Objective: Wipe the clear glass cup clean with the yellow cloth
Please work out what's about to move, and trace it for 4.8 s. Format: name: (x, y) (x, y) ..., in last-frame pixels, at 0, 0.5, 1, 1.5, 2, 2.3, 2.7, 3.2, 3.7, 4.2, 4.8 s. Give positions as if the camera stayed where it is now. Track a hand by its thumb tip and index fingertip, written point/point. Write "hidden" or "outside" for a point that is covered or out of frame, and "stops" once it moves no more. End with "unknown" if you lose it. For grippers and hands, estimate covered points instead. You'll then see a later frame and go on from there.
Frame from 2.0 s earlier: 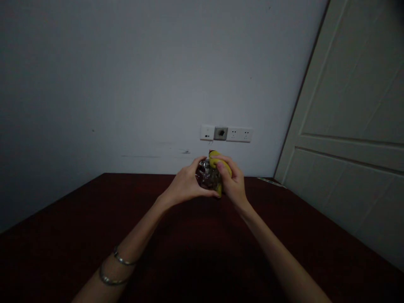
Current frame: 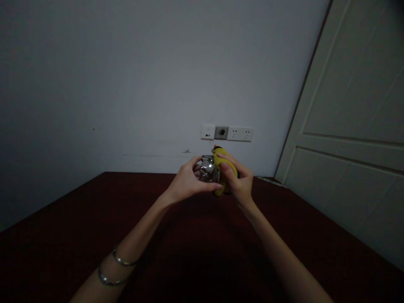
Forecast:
clear glass cup: (208, 169) (204, 166) (199, 167) (200, 167) (201, 169) (205, 172) (201, 169) (204, 171) stops
yellow cloth: (224, 166) (222, 170) (215, 169) (215, 169) (215, 168) (220, 168) (217, 167) (220, 169) stops
left hand: (222, 187)/(213, 163) (220, 183)/(210, 163) (213, 183)/(205, 161) (214, 181)/(206, 161) (212, 184)/(204, 158) (216, 190)/(207, 159) (216, 185)/(208, 162) (217, 186)/(208, 162) (217, 184)/(215, 174) (213, 178)/(215, 180) (215, 193)/(211, 169)
right hand: (221, 163)/(217, 156) (215, 170)/(214, 161) (209, 180)/(205, 170) (207, 179)/(202, 170) (208, 177)/(203, 168) (211, 168)/(208, 160) (210, 173)/(206, 163) (214, 166)/(210, 159) (205, 199)/(208, 155) (205, 185)/(211, 154) (207, 172)/(210, 155)

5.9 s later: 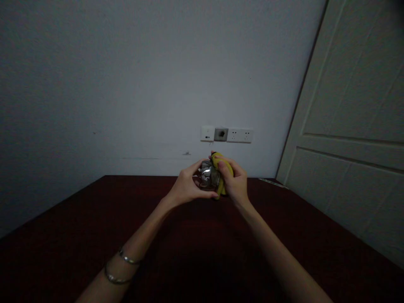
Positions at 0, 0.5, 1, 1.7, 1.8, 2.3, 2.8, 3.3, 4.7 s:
left hand: (219, 197)/(212, 162) (216, 195)/(212, 162) (214, 194)/(214, 168) (221, 193)/(215, 169) (220, 191)/(215, 169) (220, 186)/(214, 167) (218, 190)/(213, 169) (219, 192)/(212, 169) (216, 198)/(207, 158)
right hand: (218, 162)/(215, 160) (211, 172)/(207, 167) (208, 176)/(204, 171) (215, 166)/(212, 162) (213, 171)/(209, 166) (216, 169)/(213, 162) (214, 170)/(211, 164) (213, 169)/(210, 163) (210, 179)/(218, 153)

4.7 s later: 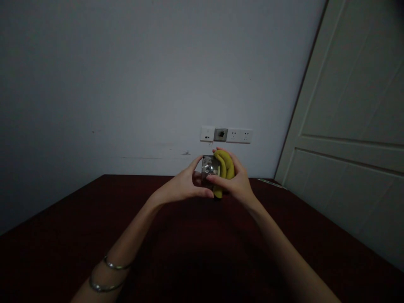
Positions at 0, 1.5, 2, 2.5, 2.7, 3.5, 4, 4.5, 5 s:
clear glass cup: (210, 170) (202, 173) (204, 175) (206, 175) (201, 173) (209, 172) (205, 168) (200, 170) (208, 171)
yellow cloth: (224, 167) (216, 171) (219, 168) (220, 170) (214, 173) (224, 175) (222, 170) (217, 173) (223, 171)
left hand: (215, 197)/(206, 157) (209, 189)/(207, 157) (213, 192)/(210, 159) (215, 191)/(209, 160) (215, 189)/(210, 160) (220, 189)/(215, 162) (219, 185)/(213, 164) (214, 183)/(211, 160) (218, 184)/(215, 166)
right hand: (209, 178)/(217, 151) (208, 177)/(202, 171) (212, 168)/(207, 164) (213, 167)/(208, 162) (207, 180)/(202, 173) (225, 159)/(218, 155) (215, 174)/(211, 169) (207, 180)/(203, 175) (219, 167)/(214, 156)

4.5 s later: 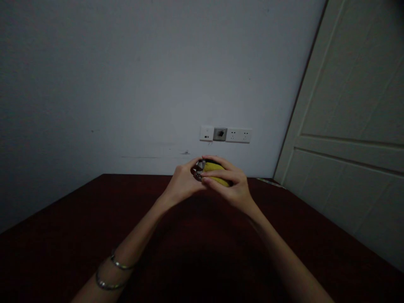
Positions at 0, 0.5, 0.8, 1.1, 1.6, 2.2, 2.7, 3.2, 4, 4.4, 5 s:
clear glass cup: (199, 170) (207, 171) (204, 170) (208, 170) (205, 174) (207, 173) (203, 172) (200, 172) (204, 174) (206, 171) (208, 173)
left hand: (213, 183)/(210, 161) (217, 185)/(214, 166) (213, 174)/(212, 172) (211, 179)/(211, 166) (215, 194)/(208, 162) (220, 192)/(213, 161) (219, 189)/(212, 163) (214, 189)/(211, 162) (218, 188)/(211, 167) (218, 186)/(212, 165) (218, 190)/(216, 165)
right hand: (206, 180)/(202, 176) (218, 168)/(213, 156) (202, 189)/(209, 156) (206, 180)/(214, 155) (211, 164)/(209, 158) (219, 161)/(214, 158) (213, 172)/(208, 168) (206, 176)/(201, 172) (211, 165)/(207, 162) (216, 165)/(211, 160) (220, 163)/(213, 160)

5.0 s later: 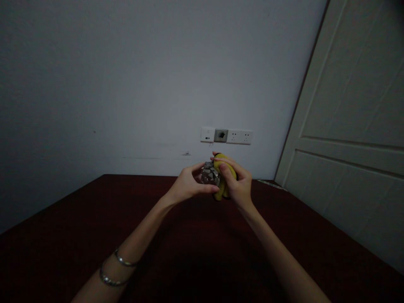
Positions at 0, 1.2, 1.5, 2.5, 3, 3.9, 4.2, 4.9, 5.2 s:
clear glass cup: (209, 174) (205, 175) (208, 178) (206, 175) (208, 175) (206, 176) (201, 173) (201, 172) (205, 175)
yellow cloth: (225, 173) (218, 172) (221, 169) (220, 169) (224, 170) (220, 170) (216, 174) (216, 173) (222, 170)
left hand: (219, 190)/(217, 166) (212, 194)/(206, 162) (216, 201)/(210, 160) (218, 192)/(209, 164) (220, 193)/(213, 168) (214, 193)/(208, 164) (213, 189)/(210, 165) (213, 186)/(212, 167) (217, 192)/(212, 165)
right hand: (221, 164)/(214, 161) (212, 171)/(209, 158) (219, 166)/(212, 163) (216, 168)/(210, 160) (221, 165)/(213, 160) (212, 167)/(207, 163) (207, 178)/(200, 171) (207, 177)/(199, 170) (214, 171)/(208, 163)

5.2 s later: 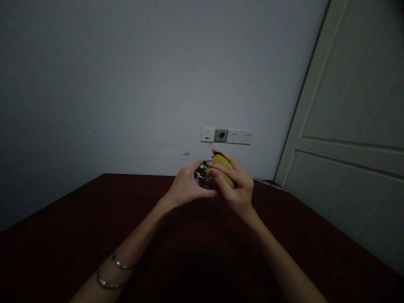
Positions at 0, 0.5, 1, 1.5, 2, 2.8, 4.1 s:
left hand: (217, 192)/(212, 165) (225, 198)/(219, 164) (218, 183)/(216, 176) (206, 181)/(214, 175) (215, 198)/(211, 164) (217, 195)/(213, 161) (218, 193)/(213, 163)
right hand: (214, 172)/(208, 163) (227, 163)/(218, 159) (202, 200)/(215, 153) (203, 192)/(214, 155) (213, 167)/(211, 155) (218, 166)/(211, 162) (217, 170)/(211, 162)

